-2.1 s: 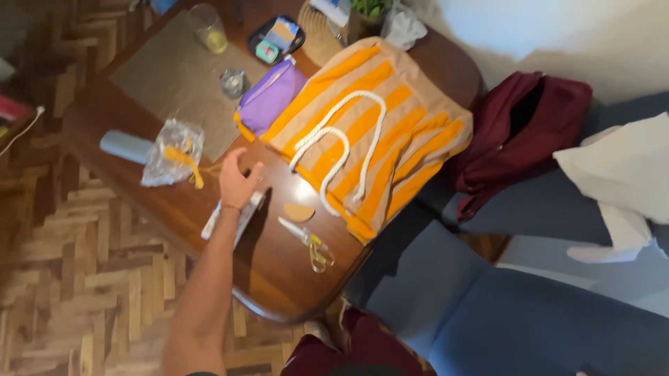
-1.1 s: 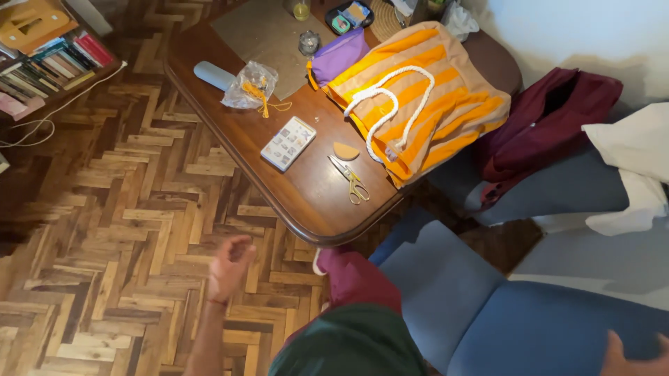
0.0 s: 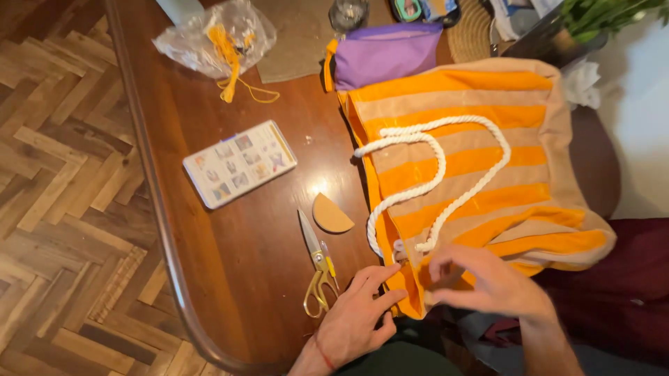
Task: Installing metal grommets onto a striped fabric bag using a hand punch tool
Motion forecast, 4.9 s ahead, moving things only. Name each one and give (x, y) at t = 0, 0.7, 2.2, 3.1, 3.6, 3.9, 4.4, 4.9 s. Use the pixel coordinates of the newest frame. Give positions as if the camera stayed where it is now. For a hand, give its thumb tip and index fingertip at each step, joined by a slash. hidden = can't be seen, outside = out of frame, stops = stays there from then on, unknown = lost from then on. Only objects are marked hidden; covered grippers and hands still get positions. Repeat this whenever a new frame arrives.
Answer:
orange striped tote bag with rope handles: (465, 172) (476, 173) (471, 162) (476, 161) (479, 166) (483, 163) (469, 180) (471, 177)
left hand: (386, 310)/(403, 293) (393, 294)/(417, 280) (427, 288)/(434, 274) (438, 271)/(442, 272) (451, 283)/(450, 274) (455, 284)/(468, 261) (320, 130)/(341, 92) (347, 109)/(353, 100)
right hand: (430, 296)/(434, 280) (420, 318)/(422, 302) (441, 281)/(462, 251) (441, 273)/(465, 252) (446, 283)/(468, 269) (468, 280)/(485, 276) (432, 327)/(431, 317) (447, 317)/(443, 302)

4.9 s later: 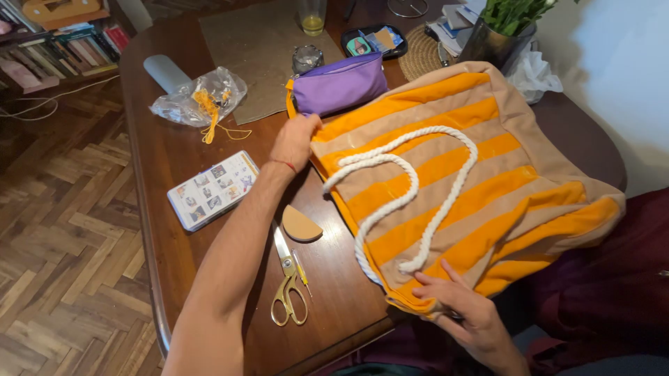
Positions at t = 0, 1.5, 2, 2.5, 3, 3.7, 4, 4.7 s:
orange striped tote bag with rope handles: (455, 186) (397, 172) (400, 171) (403, 175) (403, 175) (404, 188) (399, 188) (412, 183)
left hand: (315, 136)/(319, 128) (378, 318)/(365, 290) (368, 315)/(364, 307) (357, 307)/(360, 286) (359, 304)/(360, 282) (364, 315)/(363, 283) (347, 300)/(356, 285) (368, 279)/(367, 279)
right hand: (428, 314)/(418, 296) (391, 287)/(388, 289) (384, 304)/(376, 291) (382, 306)/(375, 295) (381, 308)/(375, 295) (377, 316)/(369, 300) (375, 319)/(367, 300) (359, 322)/(374, 296)

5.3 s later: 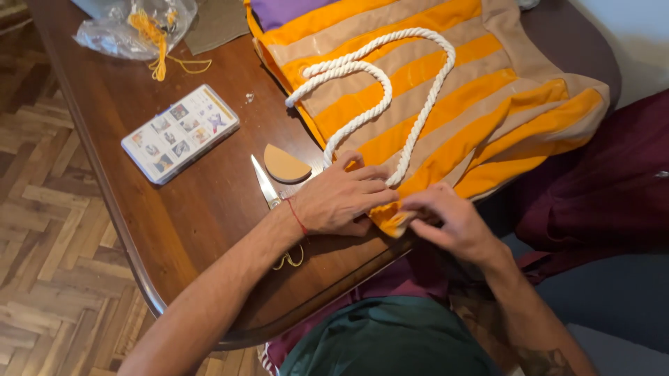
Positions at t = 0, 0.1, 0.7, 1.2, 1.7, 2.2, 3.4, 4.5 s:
left hand: (367, 219)/(388, 199) (379, 215)/(405, 186) (405, 209)/(415, 174) (412, 203)/(430, 183) (412, 214)/(427, 181) (411, 213)/(425, 183) (409, 220)/(413, 196) (422, 209)/(421, 192)
right hand: (411, 221)/(402, 200) (431, 211)/(430, 180) (430, 239)/(445, 191) (436, 214)/(439, 209) (435, 213)/(444, 209) (437, 215)/(445, 212) (435, 219)/(445, 216) (437, 213)/(449, 210)

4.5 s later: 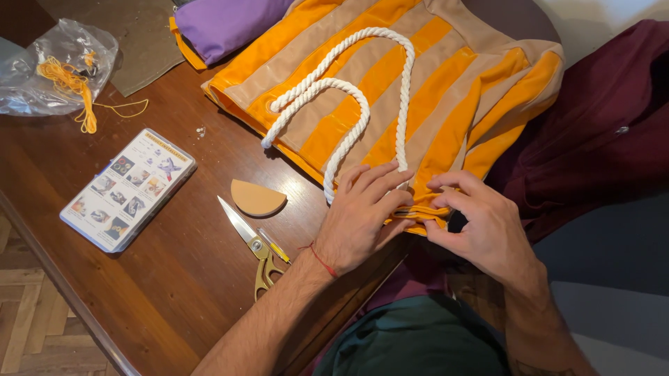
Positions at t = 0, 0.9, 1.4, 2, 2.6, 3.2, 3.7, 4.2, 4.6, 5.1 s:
orange striped tote bag with rope handles: (392, 96) (391, 98) (389, 101) (377, 96) stops
clear plastic grommet box: (129, 190) (129, 190) (129, 190) (129, 190) (145, 206) (160, 274) (161, 264) (162, 269) (163, 249) (174, 244)
yellow-handled seam ripper: (276, 248) (276, 248) (276, 248) (269, 238) (254, 260) (80, 283) (87, 279) (162, 201) (296, 194) (503, 183)
gold-handled scissors: (257, 247) (257, 247) (257, 247) (253, 249) (250, 261) stops
left hand: (414, 217)/(409, 201) (397, 212)/(392, 207) (289, 246)/(278, 239) (265, 313)/(250, 293) (166, 258)/(110, 221) (199, 305)/(138, 305) (223, 291)/(146, 298) (215, 302)/(161, 311) (205, 292)/(155, 306) unknown
right hand: (428, 218)/(440, 212) (413, 232)/(427, 228) (405, 252)/(416, 241) (300, 260)/(278, 257) (253, 258)/(273, 238) (84, 303)/(99, 271) (87, 305)/(106, 273) (148, 232)/(175, 215) (269, 203)/(258, 178) (480, 211)/(476, 209)

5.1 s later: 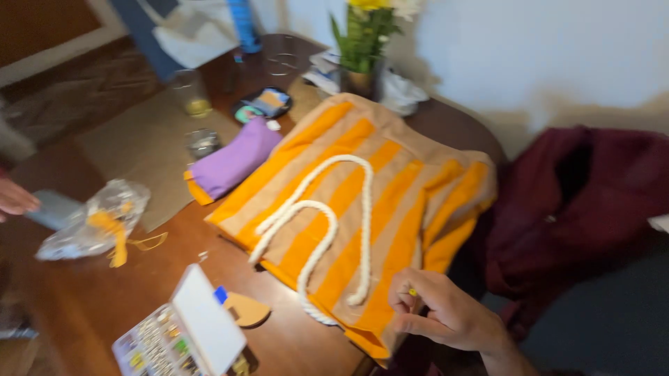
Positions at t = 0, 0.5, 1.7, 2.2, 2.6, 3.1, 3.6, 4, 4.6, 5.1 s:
yellow-handled seam ripper: (412, 292) (487, 328) (411, 329) (409, 266) (415, 270) (412, 329) (435, 351) (423, 318) (407, 356) (424, 349)
right hand: (396, 318)/(403, 313) (465, 340)/(489, 346) (394, 352)/(412, 340) (389, 297)/(408, 274) (395, 308)/(415, 277) (388, 346)/(407, 341) outside/(434, 362) (392, 336)/(422, 332) (406, 354)/(389, 358) (415, 357)/(414, 347)

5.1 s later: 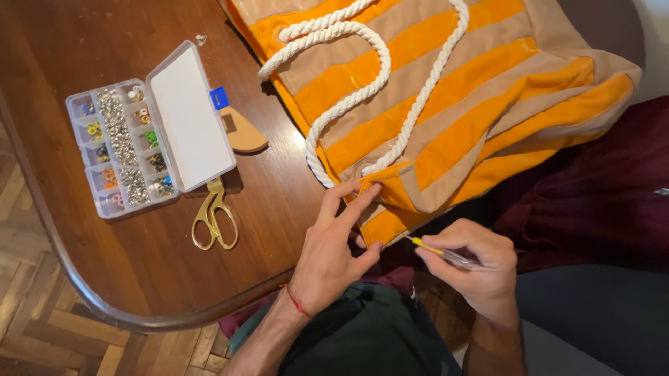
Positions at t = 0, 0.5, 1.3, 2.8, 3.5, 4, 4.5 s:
orange striped tote bag with rope handles: (434, 78) (447, 84) (446, 85) (449, 87) (450, 88) (454, 88) (436, 89)
yellow-handled seam ripper: (434, 250) (426, 251) (416, 247) (413, 230) (419, 228) (425, 240) (406, 271)
left hand: (377, 243)/(380, 188) (379, 240)/(378, 185) (379, 241)/(377, 182) (375, 239)/(374, 180) (374, 243)/(372, 182) (374, 242)/(370, 179) (352, 276)/(346, 237)
right hand: (416, 251)/(422, 242) (405, 254)/(415, 238) (399, 249)/(408, 234) (409, 234)/(417, 227) (416, 230)/(424, 224) (421, 243)/(430, 234) (399, 283)/(415, 279)

